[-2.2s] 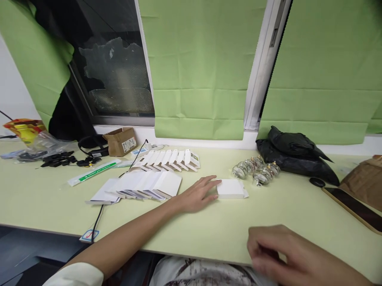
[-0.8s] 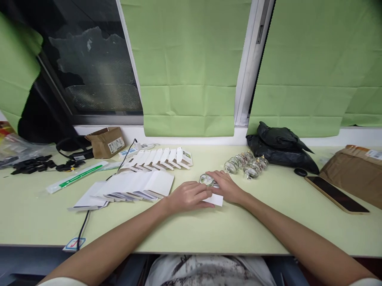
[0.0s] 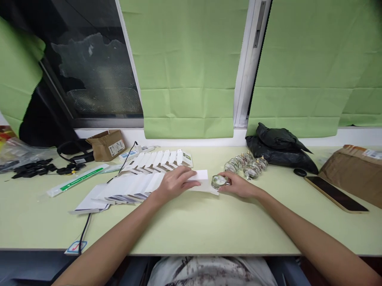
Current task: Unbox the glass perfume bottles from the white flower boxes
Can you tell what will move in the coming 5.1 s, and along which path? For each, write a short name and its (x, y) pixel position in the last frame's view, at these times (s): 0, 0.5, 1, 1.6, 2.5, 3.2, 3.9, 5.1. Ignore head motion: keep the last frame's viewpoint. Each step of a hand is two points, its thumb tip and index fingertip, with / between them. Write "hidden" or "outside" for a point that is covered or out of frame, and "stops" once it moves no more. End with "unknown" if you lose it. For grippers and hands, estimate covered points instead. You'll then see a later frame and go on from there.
white cardboard perfume box: (199, 181) (189, 166) (210, 177) (208, 172) (206, 179) (171, 187) stops
round glass perfume bottle: (218, 182) (219, 182) (219, 184) (218, 187) hidden (216, 185) (218, 183) (208, 187)
left hand: (196, 184)/(194, 176) (182, 158)/(177, 155) (202, 174)/(203, 166) (204, 177)/(200, 176) (203, 177)/(198, 176) (166, 181)/(168, 170) (208, 185)/(212, 176) (210, 188)/(207, 181)
right hand: (220, 189)/(217, 177) (220, 193)/(217, 175) (214, 182)/(213, 179) (216, 178)/(218, 170) (216, 179)/(212, 175) (219, 180)/(217, 181) (216, 188)/(220, 178) (217, 194)/(211, 170)

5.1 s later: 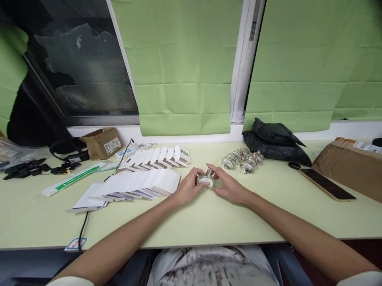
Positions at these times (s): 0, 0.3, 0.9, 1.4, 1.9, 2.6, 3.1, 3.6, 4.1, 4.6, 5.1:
shiny perfume bottle cap: (209, 172) (207, 173) (206, 172) (206, 173) (210, 175) (210, 175) (221, 163) (215, 175) hidden hidden hidden
left hand: (208, 183)/(205, 176) (208, 183)/(205, 176) (209, 183)/(204, 178) (209, 183)/(206, 178) (215, 188)/(211, 184) stops
right hand: (215, 188)/(208, 166) (217, 187)/(206, 167) (216, 185)/(207, 173) (219, 176)/(212, 169) (212, 180)/(209, 173) (212, 179)/(209, 176) (221, 166)/(219, 162) (216, 178)/(214, 175) (217, 178)/(211, 170) (211, 179)/(207, 176) (212, 177)/(209, 178)

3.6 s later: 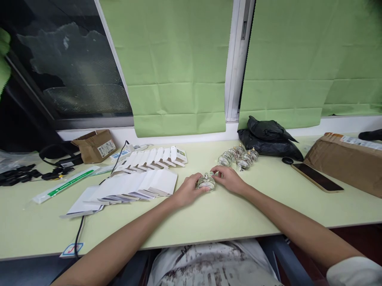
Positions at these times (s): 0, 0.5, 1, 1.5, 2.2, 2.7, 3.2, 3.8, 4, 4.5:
small perfume bottle stopper: (206, 175) (206, 175) (205, 175) (205, 175) (205, 176) (216, 162) (216, 167) hidden hidden hidden
right hand: (213, 176)/(211, 174) (213, 177)/(207, 169) (208, 178)/(204, 175) (209, 175)/(206, 177) (210, 175)/(207, 176) (218, 159)/(216, 159) (218, 169)/(214, 169) (220, 177)/(220, 179) stops

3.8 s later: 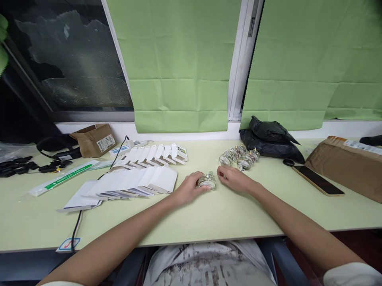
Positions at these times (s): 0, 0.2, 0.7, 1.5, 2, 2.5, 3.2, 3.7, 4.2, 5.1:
round glass perfume bottle: (207, 183) (206, 183) (207, 182) (207, 184) (234, 164) (237, 168) stops
shiny perfume bottle cap: (211, 174) (211, 174) (211, 174) (211, 174) (211, 174) (211, 174) (211, 174) (211, 174) (211, 174) (225, 166)
left hand: (211, 187)/(206, 185) (211, 187)/(206, 184) (211, 187)/(207, 184) (197, 169)/(195, 168) stops
right hand: (221, 176)/(220, 178) (219, 177)/(219, 178) (220, 178)/(219, 178) (208, 177)/(208, 177) (235, 158)/(237, 160) (238, 160)/(241, 162) (239, 159)/(241, 160) (219, 177)/(215, 174) (235, 171)/(231, 173) (235, 171)/(229, 173)

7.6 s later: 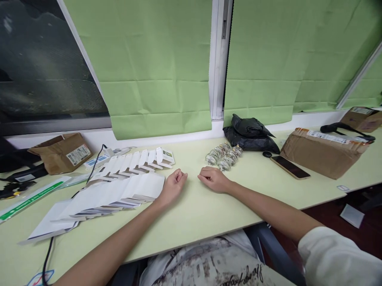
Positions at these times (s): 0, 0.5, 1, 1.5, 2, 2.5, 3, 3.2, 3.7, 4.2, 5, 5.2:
left hand: (186, 176)/(178, 182) (189, 178)/(180, 182) (184, 173)/(182, 194) (179, 180)/(185, 190) (179, 178)/(182, 190) (180, 180)/(181, 193) (179, 178)/(179, 194) stops
right hand: (201, 177)/(206, 183) (204, 180)/(212, 185) (203, 178)/(210, 185) (202, 177)/(208, 186) (201, 177)/(200, 181) (202, 177)/(199, 179) (201, 177)/(196, 175) (201, 177)/(197, 175) (204, 180)/(198, 178) (207, 181)/(203, 188) stops

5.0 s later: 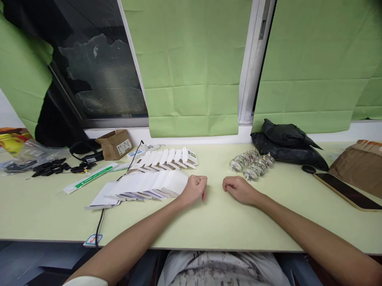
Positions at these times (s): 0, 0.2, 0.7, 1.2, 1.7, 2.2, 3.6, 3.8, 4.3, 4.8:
right hand: (230, 187)/(226, 193) (229, 187)/(226, 193) (229, 187)/(225, 192) (229, 186)/(225, 191) (229, 186)/(225, 191) (230, 186)/(225, 190) (230, 186)/(225, 191) (230, 186)/(225, 191) (230, 186)/(225, 190) (228, 186)/(221, 187)

